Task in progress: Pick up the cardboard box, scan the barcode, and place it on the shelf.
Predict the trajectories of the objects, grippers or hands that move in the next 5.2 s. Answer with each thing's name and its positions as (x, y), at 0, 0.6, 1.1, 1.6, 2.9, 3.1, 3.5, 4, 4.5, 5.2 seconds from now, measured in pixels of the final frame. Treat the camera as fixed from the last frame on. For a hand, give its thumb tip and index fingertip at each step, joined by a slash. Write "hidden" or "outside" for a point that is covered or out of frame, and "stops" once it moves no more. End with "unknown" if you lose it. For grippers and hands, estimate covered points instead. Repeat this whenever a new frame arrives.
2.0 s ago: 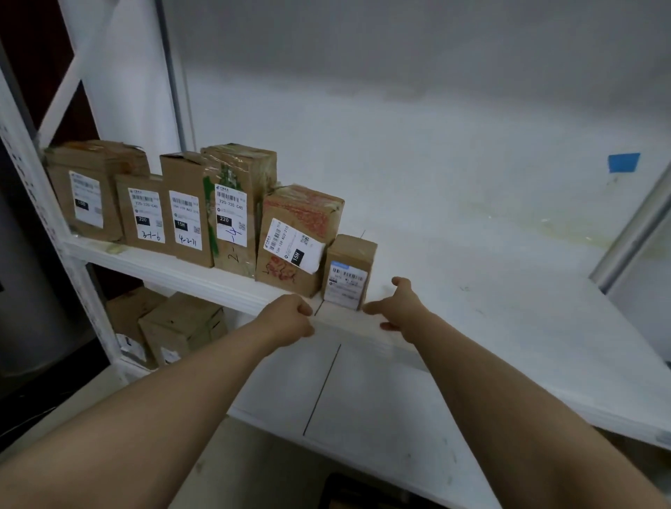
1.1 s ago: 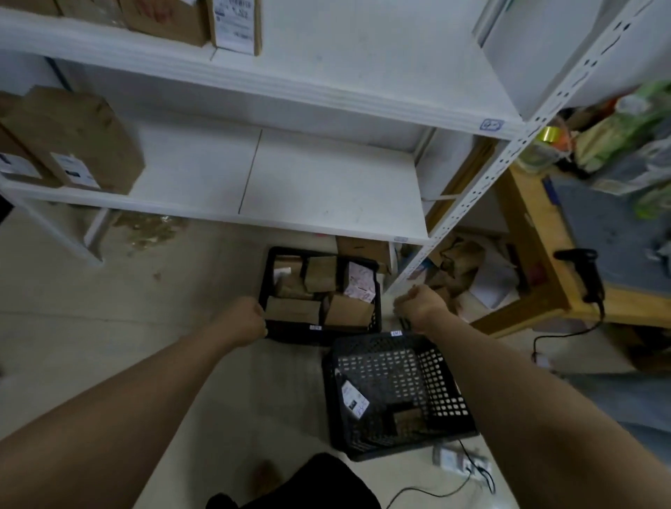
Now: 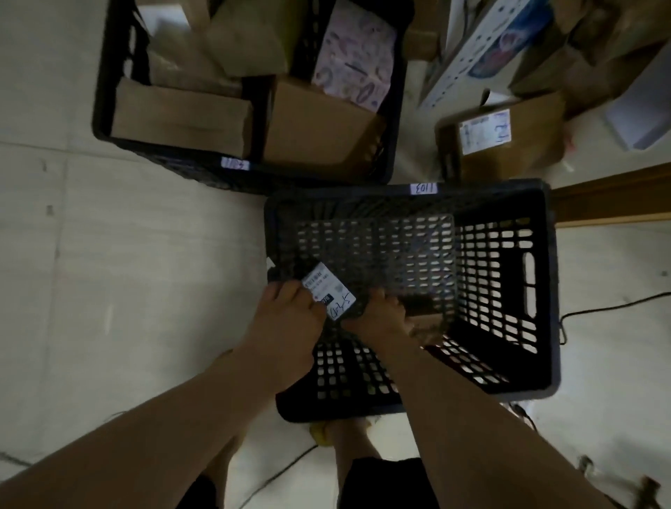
small cardboard box with 070 label: (328, 291) (329, 293) (399, 301) hidden hidden hidden hidden hidden hidden hidden
left hand: (296, 358)/(309, 323) (283, 325)/(298, 296) (345, 357)/(334, 260) unknown
right hand: (339, 319)/(374, 292) (310, 304)/(347, 291) (392, 339)/(424, 279) unknown

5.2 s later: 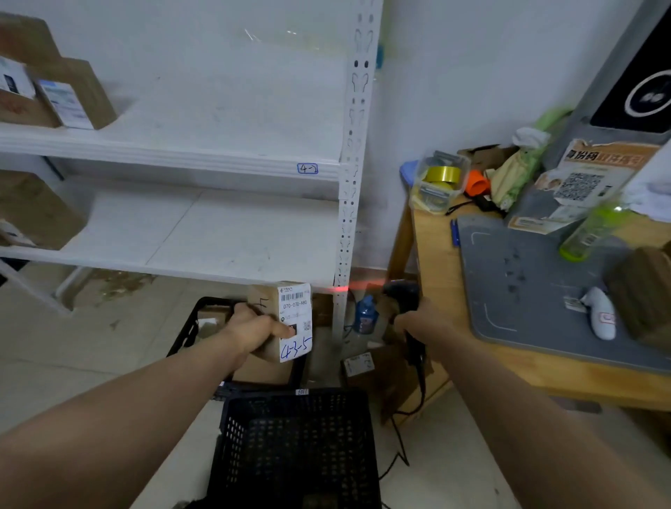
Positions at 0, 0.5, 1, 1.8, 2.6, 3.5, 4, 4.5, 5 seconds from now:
small cardboard box with 070 label: (284, 320) (329, 316) (328, 318) (107, 204) hidden hidden hidden hidden hidden
black corded barcode scanner: (408, 312) (450, 321) (447, 317) hidden hidden hidden hidden hidden hidden
left hand: (295, 336)/(274, 320) (330, 332)/(312, 307) (333, 331)/(311, 308) (131, 229)/(140, 200) unknown
right hand: (393, 329)/(399, 310) (449, 329)/(458, 317) (447, 316)/(473, 306) (153, 210)/(157, 186) unknown

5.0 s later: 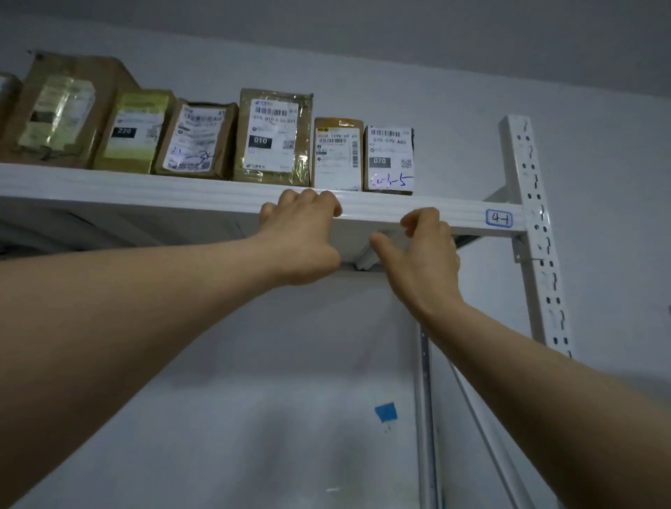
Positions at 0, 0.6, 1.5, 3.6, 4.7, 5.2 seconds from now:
left hand: (325, 253)/(337, 205) outside unknown
right hand: (375, 233)/(404, 220) outside unknown

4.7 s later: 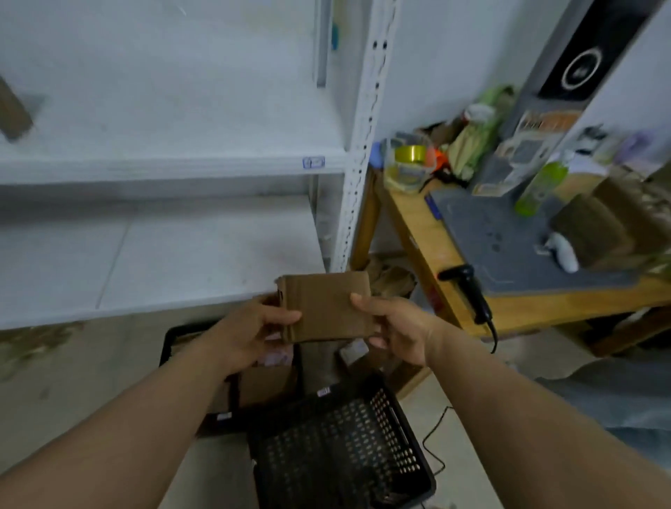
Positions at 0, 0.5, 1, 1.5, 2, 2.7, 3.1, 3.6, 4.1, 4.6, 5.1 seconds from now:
small cardboard box with 150 label: (326, 306) (308, 223) (323, 186) (350, 182) (360, 203) (401, 260) (418, 279) (395, 285) (359, 288) (351, 290) (364, 292)
black corded barcode scanner: (468, 288) (468, 288) (468, 288) (468, 288) (468, 288) (468, 288) (467, 276) (451, 297) (456, 281) stops
left hand: (305, 322)/(304, 302) (243, 188)/(283, 240) (292, 220)/(280, 179) (318, 257)/(295, 167) (319, 229)/(311, 195) (397, 299)/(368, 281) (414, 311)/(388, 297) (395, 321)/(364, 304) (364, 323)/(317, 302) (356, 325)/(310, 309) (368, 327)/(330, 313)
right hand: (349, 300)/(347, 305) (351, 254)/(342, 193) (385, 172)/(370, 177) (373, 159)/(364, 167) (375, 223)/(369, 186) (427, 273)/(428, 273) (466, 281)/(479, 273) (450, 312)/(443, 298) (435, 284)/(430, 287) (426, 278)/(421, 279) (436, 293)/(430, 281)

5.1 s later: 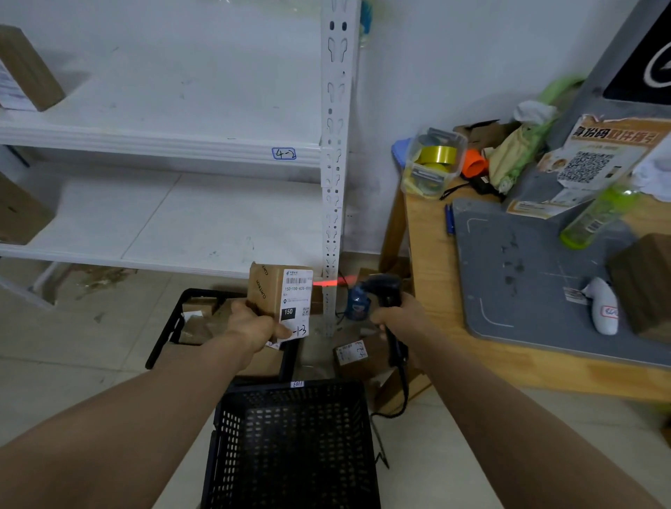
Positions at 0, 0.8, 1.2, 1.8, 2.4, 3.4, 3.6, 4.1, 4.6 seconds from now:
small cardboard box with 150 label: (282, 300) (343, 315) (328, 294) outside hidden hidden hidden hidden hidden
black corded barcode scanner: (390, 310) (443, 315) stops
left hand: (289, 338)/(262, 313) (339, 353)/(319, 318) (328, 331)/(312, 297) outside unknown
right hand: (369, 320)/(375, 304) (434, 322)/(457, 314) (392, 286)/(402, 287) outside unknown

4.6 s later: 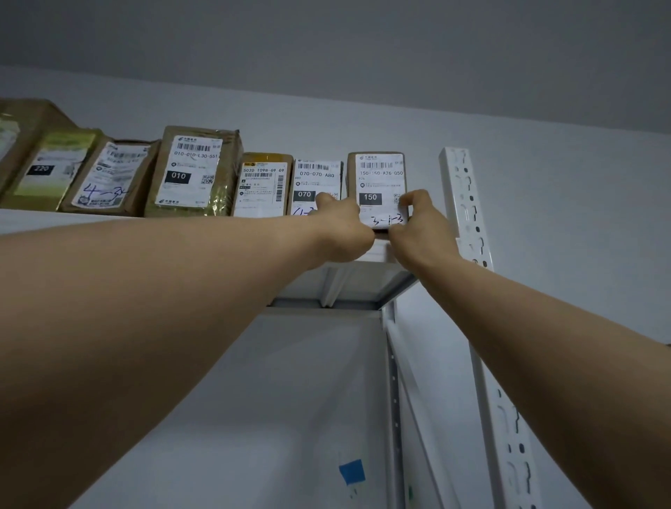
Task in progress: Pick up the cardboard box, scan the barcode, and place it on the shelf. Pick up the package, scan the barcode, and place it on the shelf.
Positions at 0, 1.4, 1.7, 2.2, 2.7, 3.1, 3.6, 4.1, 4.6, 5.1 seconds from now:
left hand: (349, 239)/(353, 214) (340, 264)/(343, 232) (344, 284)/(350, 248) outside unknown
right hand: (406, 229)/(402, 201) (379, 254)/(377, 219) (373, 278)/(375, 242) outside unknown

